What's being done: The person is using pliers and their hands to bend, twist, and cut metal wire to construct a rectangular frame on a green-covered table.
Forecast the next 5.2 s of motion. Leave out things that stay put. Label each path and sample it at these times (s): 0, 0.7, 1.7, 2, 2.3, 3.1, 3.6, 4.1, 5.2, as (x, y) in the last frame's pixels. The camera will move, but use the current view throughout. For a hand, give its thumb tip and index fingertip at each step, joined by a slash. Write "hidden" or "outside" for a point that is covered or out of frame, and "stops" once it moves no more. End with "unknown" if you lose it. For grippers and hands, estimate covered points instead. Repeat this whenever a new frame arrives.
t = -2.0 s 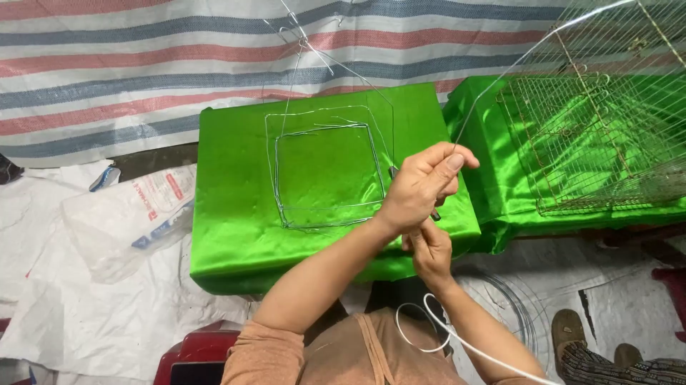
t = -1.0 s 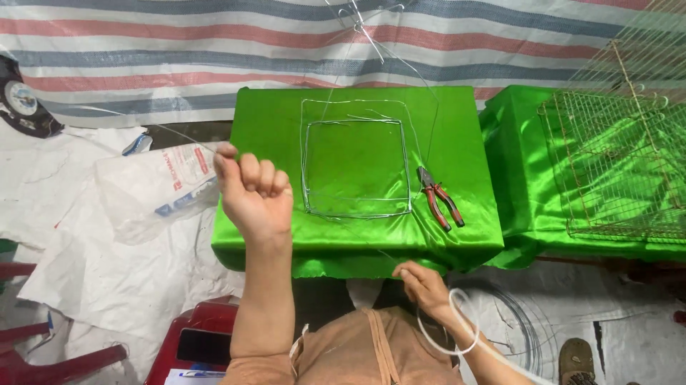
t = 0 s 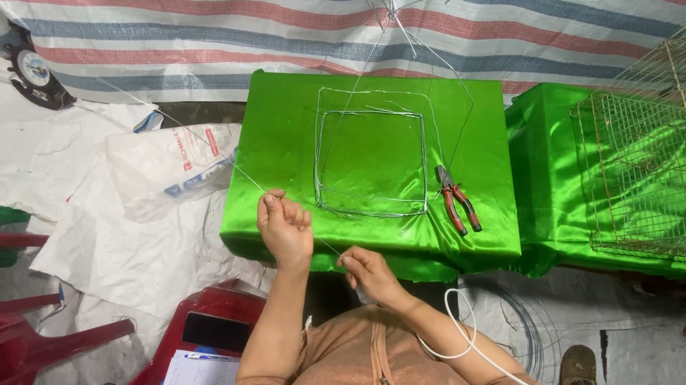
long strand of metal wire: (247, 176) (255, 190) (223, 180) (215, 160) (232, 143) (230, 206) (242, 219) (260, 221) (354, 296)
left hand: (267, 197)/(279, 195) (275, 213)/(288, 212) (237, 198)/(250, 199) (241, 195)/(254, 196) (257, 190)/(271, 194) (167, 164)/(179, 166) (159, 171)/(161, 170) (155, 170)/(146, 164) (206, 236)/(175, 238)
right hand: (345, 257)/(337, 265) (329, 253)/(319, 261) (322, 256)/(308, 261) (325, 269)/(314, 275) (322, 268)/(311, 272) (331, 268)/(327, 279) (351, 285)/(342, 292) (375, 302)/(365, 308) (456, 214)/(456, 210)

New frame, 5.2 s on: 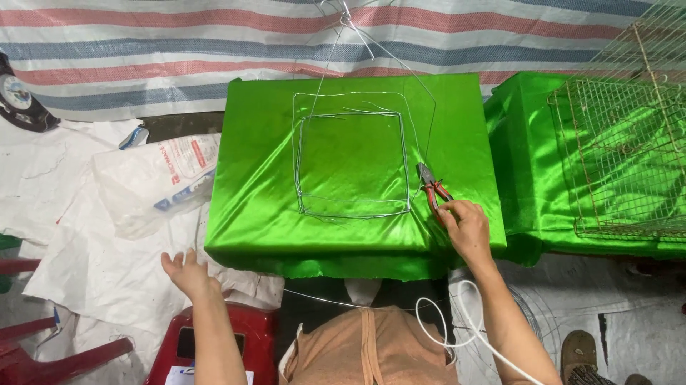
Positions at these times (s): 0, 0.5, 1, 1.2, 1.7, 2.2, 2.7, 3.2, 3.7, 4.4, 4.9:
rectangular wire frame: (354, 134) (354, 134) (354, 137) (354, 137) (350, 137) (351, 137) (349, 137) (324, 149) (330, 143) stops
left hand: (192, 252)/(161, 256) (394, 218)/(396, 196) (410, 202)/(412, 202) (410, 208)/(413, 202) (409, 203)/(415, 200) (404, 206)/(406, 190) (402, 139)/(410, 129) (389, 106)/(394, 108) (396, 99)/(398, 95) (399, 101)/(398, 99) (391, 106)/(385, 99)
right hand: (440, 212)/(440, 208) (419, 207)/(426, 199) (423, 200)/(423, 195) (421, 204)/(419, 199) (405, 205)/(403, 203) (405, 206)/(405, 201) (419, 132)/(416, 126) (396, 121)/(397, 126) (401, 116)/(403, 121) (400, 117)/(400, 119) (410, 130)/(409, 123)

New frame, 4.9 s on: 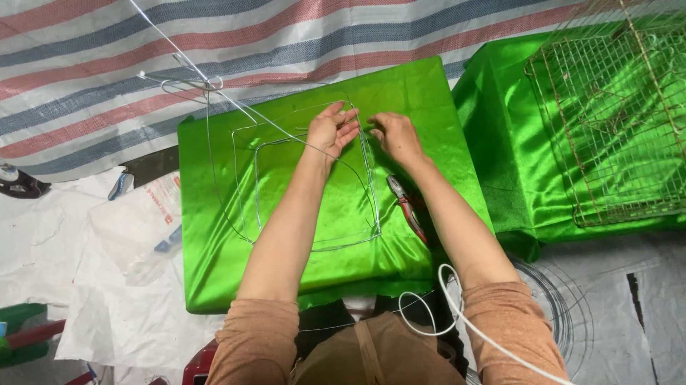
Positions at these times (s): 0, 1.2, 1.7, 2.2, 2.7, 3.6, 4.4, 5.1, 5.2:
rectangular wire frame: (295, 163) (284, 170) (286, 169) (290, 176) (289, 170) (282, 174) (293, 166) stops
left hand: (344, 114)/(340, 104) (361, 139)/(359, 130) (362, 146)/(357, 130) (315, 236)/(331, 218) (332, 257)/(336, 250) (325, 257)/(322, 241) (334, 250)/(331, 248) (324, 245)/(321, 228) (326, 247)/(330, 236)
right hand: (373, 133)/(370, 125) (403, 228)/(419, 217) (401, 226)/(407, 212) (337, 259)/(327, 249) (337, 257)/(334, 255) (340, 261)/(331, 245) (342, 259)/(343, 253) stops

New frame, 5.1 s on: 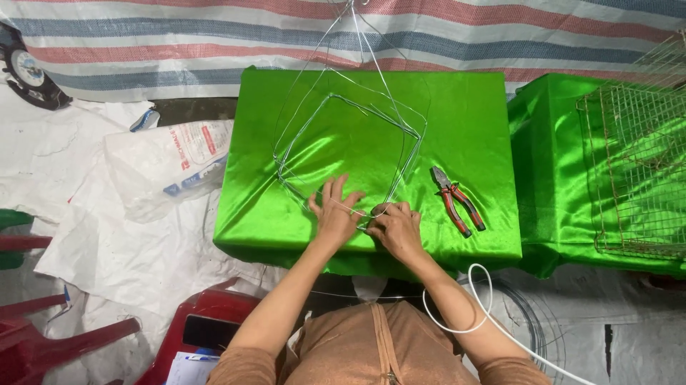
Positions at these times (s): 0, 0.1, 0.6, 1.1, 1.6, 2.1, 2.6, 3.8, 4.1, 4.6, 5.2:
rectangular wire frame: (350, 135) (351, 135) (350, 136) (348, 133) (348, 132) (346, 133) (350, 135) (349, 135) (345, 138) (342, 123) (336, 129)
left hand: (361, 214)/(362, 198) (362, 217)/(367, 208) (353, 225)/(361, 210) (373, 227)/(360, 222) (375, 228)/(364, 217) (373, 228)/(367, 223) (360, 226)/(360, 216) (353, 228)/(354, 219) (358, 237)/(360, 231) (324, 218)/(324, 219) (376, 213)/(379, 197)
right hand: (371, 233)/(373, 230) (371, 233)/(374, 230) (372, 232)/(371, 225) (378, 213)/(366, 206) (375, 213)/(366, 210) (374, 218)/(379, 213) (385, 222)/(379, 212) (424, 129)/(424, 119) (423, 131)/(421, 126) (428, 150)/(424, 147) (399, 183)/(396, 183)

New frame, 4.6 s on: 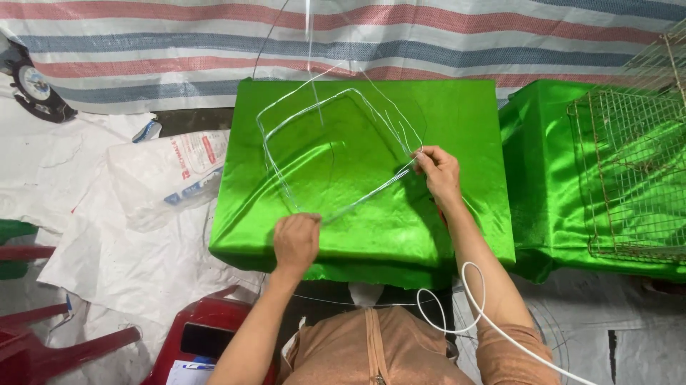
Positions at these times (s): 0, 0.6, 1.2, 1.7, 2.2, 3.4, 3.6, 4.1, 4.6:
red and black pliers: (441, 210) (441, 210) (441, 210) (441, 210) (441, 210) (429, 187) (425, 178) (413, 169) (407, 166)
left hand: (319, 224)/(319, 225) (371, 218)/(373, 203) (390, 196)/(383, 169) (387, 200)/(389, 176) (390, 189)/(388, 175) (383, 186)/(392, 184) stops
right hand: (421, 156)/(417, 153) (393, 188)/(390, 189) (392, 191)/(389, 190) (392, 187)/(384, 181) (398, 193)/(391, 181) (464, 207)/(445, 192) (449, 186)/(440, 177) (441, 170)/(442, 171) (434, 165)/(421, 158)

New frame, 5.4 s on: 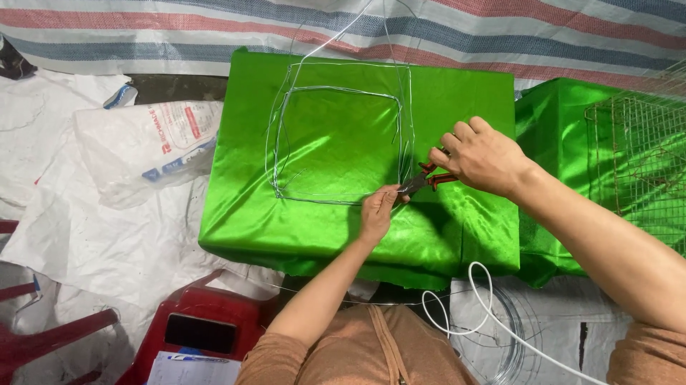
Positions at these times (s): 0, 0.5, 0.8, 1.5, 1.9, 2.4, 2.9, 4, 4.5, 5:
rectangular wire frame: (341, 122) (341, 122) (335, 128) (332, 178) stops
red and black pliers: (429, 176) (434, 188) (483, 197) (481, 206) (473, 215) stops
long strand of metal wire: (362, 303) (362, 303) (362, 303) (362, 303) (362, 303) (362, 303) (362, 303) (340, 306) (327, 308) (330, 305)
white paper sheet with clipped pen: (194, 370) (194, 370) (194, 370) (194, 370) outside outside (199, 373) outside stops
left hand: (394, 190)/(405, 189) (392, 189)/(401, 189) (388, 193)/(393, 184) outside outside outside (157, 344)/(157, 342) (287, 297)/(285, 293) (261, 309)/(256, 310) (267, 312)/(265, 314)
right hand: (445, 158)/(444, 153) (458, 179)/(454, 174) (501, 211)/(491, 198) (489, 212)/(507, 234) (491, 236)/(491, 229) (488, 247)/(486, 241) (482, 255)/(481, 246) (400, 312)/(397, 304) (393, 311)/(390, 308) (392, 309)/(389, 307)

